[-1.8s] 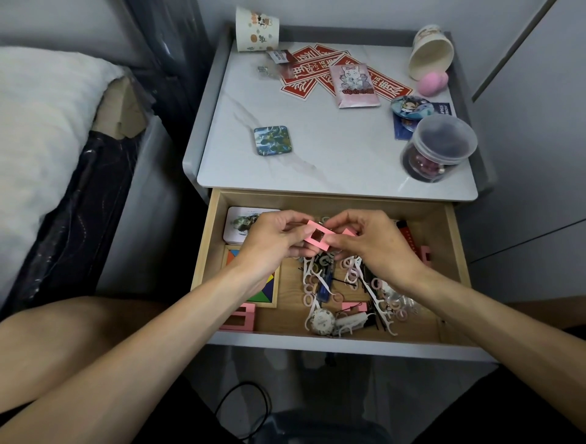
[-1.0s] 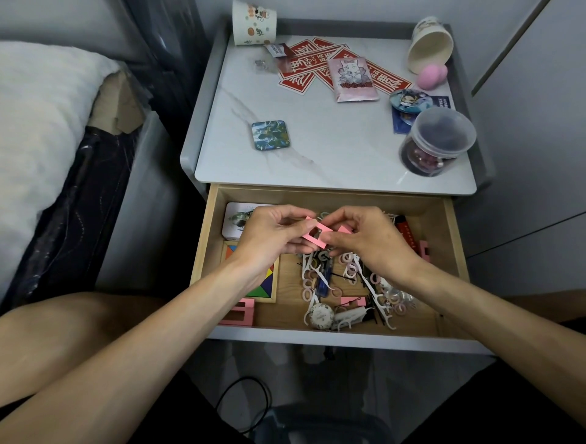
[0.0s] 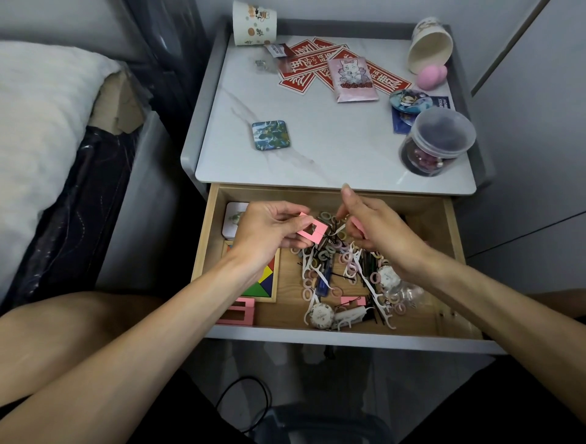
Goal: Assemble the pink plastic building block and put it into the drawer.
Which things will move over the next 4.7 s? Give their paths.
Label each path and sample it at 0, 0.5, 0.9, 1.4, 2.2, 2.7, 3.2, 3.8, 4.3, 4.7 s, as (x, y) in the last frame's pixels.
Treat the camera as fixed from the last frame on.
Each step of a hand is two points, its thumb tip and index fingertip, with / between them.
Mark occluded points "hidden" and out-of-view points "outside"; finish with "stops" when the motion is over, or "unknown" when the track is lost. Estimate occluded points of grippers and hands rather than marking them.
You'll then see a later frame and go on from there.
pink window-shaped building block: (312, 229) (312, 231) (319, 239) (316, 238) (303, 226) (298, 225) (278, 306) (254, 316) (253, 315) (265, 310)
small pink block piece: (358, 225) (339, 212) (318, 218) (316, 219) (310, 212) (307, 210) (287, 290) hidden hidden hidden
left hand: (308, 223)/(308, 214) (309, 224)/(309, 216) (318, 230)/(318, 219) (316, 228)/(317, 222) (302, 218)/(303, 214) (301, 218)/(301, 214) (227, 220)/(204, 211) (211, 227)/(210, 211) (213, 229)/(210, 213) (266, 220)/(263, 215)
right hand: (337, 197)/(334, 220) (338, 217)/(331, 194) (322, 218)/(320, 220) (320, 220)/(319, 216) (313, 243)/(309, 207) (311, 243)/(308, 206) (293, 310)/(277, 280) (279, 299)/(258, 292) (274, 296)/(253, 292) (358, 240)/(349, 242)

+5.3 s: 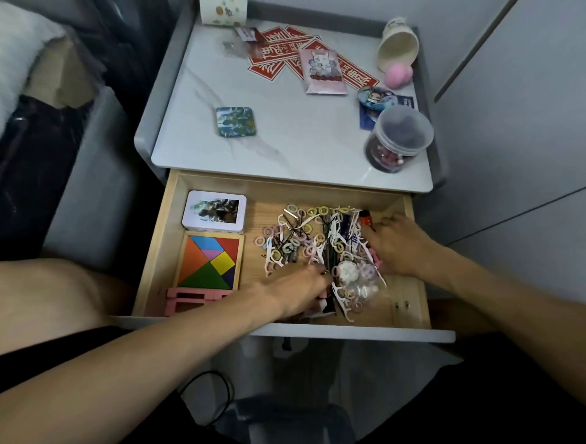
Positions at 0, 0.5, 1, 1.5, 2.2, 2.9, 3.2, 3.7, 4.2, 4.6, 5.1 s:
second pink building block: (317, 298) (321, 302) (321, 290) (310, 229) (258, 190) (264, 197) (266, 198) (272, 199) (278, 199) stops
pink notched block piece: hidden hidden (376, 268) (329, 240) (303, 210) (296, 229) (304, 204) (312, 198) stops
left hand: (316, 297)/(327, 285) (309, 295)/(316, 290) (325, 299)/(318, 288) (317, 238)/(314, 225) (273, 189)/(275, 184) (275, 193)/(269, 188) (273, 193)/(274, 188) (273, 194)/(276, 189) (265, 191)/(278, 193) (266, 196)/(272, 194) (267, 195)/(271, 188)
right hand: (382, 261)/(367, 227) (385, 255)/(370, 243) (385, 257)/(374, 252) (325, 258)/(319, 230) (306, 208)/(285, 203) (274, 216)/(272, 216) (276, 210)/(285, 202) (286, 197)/(281, 187) (286, 201)/(284, 189) stops

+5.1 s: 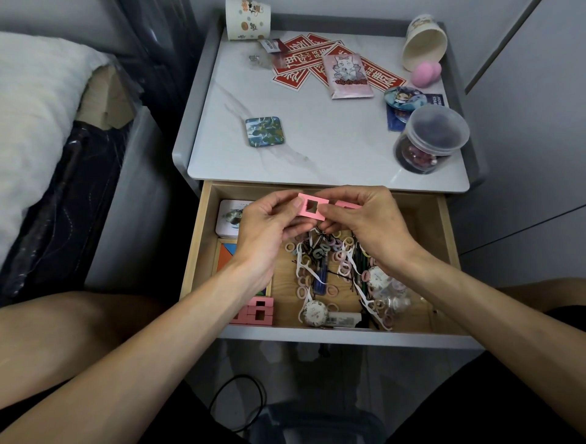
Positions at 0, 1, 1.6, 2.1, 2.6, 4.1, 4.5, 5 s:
second pink building block: (312, 207) (307, 208) (317, 226) (316, 225) (312, 219) (230, 304) (212, 309) (210, 310)
pink notched block piece: (347, 205) (353, 201) (327, 197) (317, 212) (314, 207) (236, 292) hidden hidden
left hand: (299, 202)/(303, 195) (300, 205)/(298, 199) (312, 221)/(310, 207) (313, 223)/(313, 214) (307, 219)/(307, 211) (213, 232)/(195, 235) (200, 227)/(193, 232) (198, 225)/(193, 226)
right hand: (321, 209)/(316, 196) (328, 194)/(327, 192) (328, 200)/(314, 194) (314, 215)/(313, 206) (321, 216)/(314, 199) (239, 310)/(230, 286) (238, 299)/(224, 291) (234, 298)/(221, 295)

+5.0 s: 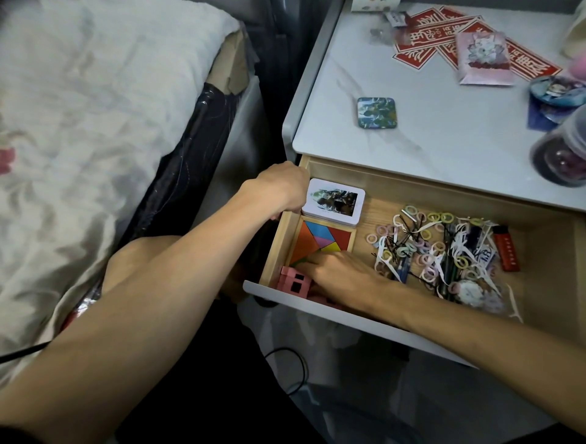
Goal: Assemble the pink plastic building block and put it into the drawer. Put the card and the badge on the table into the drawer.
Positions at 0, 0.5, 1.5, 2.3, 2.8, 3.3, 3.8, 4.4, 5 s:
square blue-green badge: (376, 113) (376, 113) (376, 113) (376, 113) (376, 113) (377, 110) (378, 108) (314, 66) (307, 56)
round blue anime badge: (559, 91) (559, 91) (559, 91) (551, 95) (491, 104) (460, 93) (454, 94) (448, 96) (448, 96)
blue Honkai Star Rail badge card: (550, 114) (550, 114) (550, 114) (550, 121) (515, 122) (541, 76) (470, 83) (343, 75) (333, 61)
small red and white card packet: (398, 25) (398, 25) (398, 25) (398, 25) (398, 25) (398, 25) (398, 25) (398, 25) (400, 9)
clear plastic jar with lid: (563, 149) (563, 149) (563, 149) (563, 149) outside outside stops
left hand: (291, 199)/(289, 199) (290, 200)/(289, 199) (372, 164)/(363, 162) (428, 123)/(434, 99) (501, 111)/(479, 77) (464, 103)/(455, 59) (397, 109)/(379, 105) (323, 31)/(327, 47) (305, 28)/(319, 39)
right hand: (311, 276)/(298, 271) (308, 279)/(293, 275) (421, 208)/(412, 201) (552, 102)/(557, 80) (519, 127)/(526, 89) (567, 47)/(562, 39) (513, 56)/(496, 51) (408, 17)/(409, 35) (391, 38)/(400, 33)

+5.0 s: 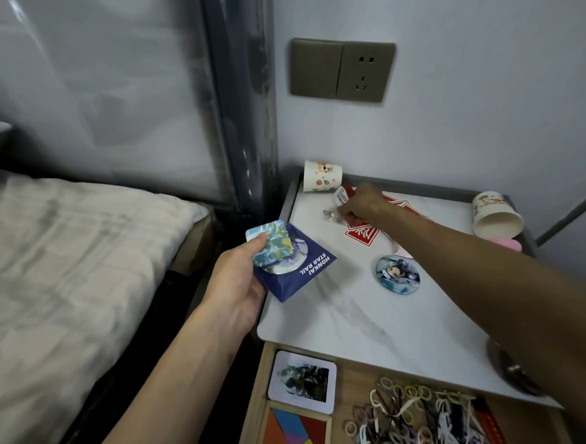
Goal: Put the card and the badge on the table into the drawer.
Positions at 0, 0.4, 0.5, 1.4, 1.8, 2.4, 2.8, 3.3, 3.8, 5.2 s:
square blue-green badge: (270, 243) (260, 252) (252, 251) (330, 403) (341, 417) (353, 414) (293, 383) (282, 388) (282, 388) (306, 407)
blue Honkai Star Rail badge card: (294, 262) (286, 273) (277, 272) outside outside (246, 413) (232, 397) (234, 395) (236, 393) (268, 388)
small red and white card packet: (344, 196) (337, 202) (328, 207) (353, 388) (362, 398) (372, 409) (310, 375) (298, 381) (300, 377) (317, 390)
left hand: (268, 235)/(280, 240) (259, 245)/(271, 250) (252, 244)/(264, 249) (350, 407)/(349, 405) (361, 415)/(357, 412) (256, 373)/(261, 372) (236, 352)/(245, 351) (239, 349)/(250, 343) (243, 349)/(252, 341) (271, 363)/(266, 330)
right hand: (341, 218)/(348, 214) (339, 209)/(339, 214) (330, 215)/(331, 220) (355, 417)/outside (356, 426)/(346, 417) (366, 410)/(362, 397) (305, 371)/(308, 367) (291, 377)/(292, 377) (298, 373)/(300, 363) (319, 371)/(324, 394)

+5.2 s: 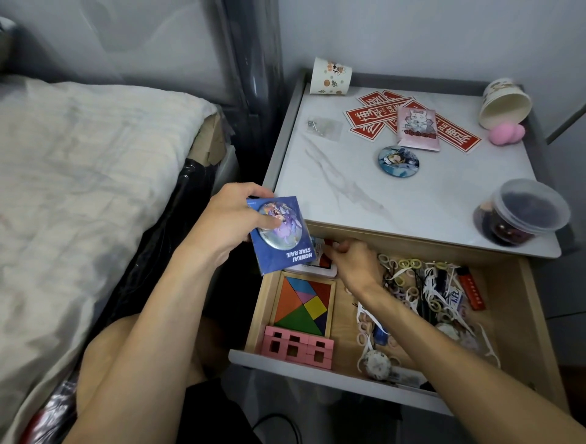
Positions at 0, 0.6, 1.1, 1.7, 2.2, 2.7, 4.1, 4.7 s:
blue Honkai Star Rail badge card: (281, 233) (351, 270) (310, 311) (306, 311) (329, 309) stops
round white toy piece: (377, 364) (377, 364) (377, 364) (377, 364) (377, 364) hidden (396, 285) (389, 281)
round white toy piece: (447, 331) (447, 331) (447, 331) (447, 331) (446, 337) hidden (394, 285) (388, 280)
left hand: (283, 219)/(278, 197) (314, 242)/(302, 241) (295, 243)/(294, 245) (297, 248)/(291, 242) (386, 357)/(405, 347) (381, 354)/(389, 352) (411, 288)/(395, 277) (402, 283)/(389, 273)
right hand: (325, 242)/(329, 260) (360, 278)/(357, 284) (327, 297)/(330, 307) (320, 297)/(330, 305) (440, 352)/(433, 323) (448, 342)/(445, 322) (436, 289)/(426, 277) (475, 338)/(470, 313)

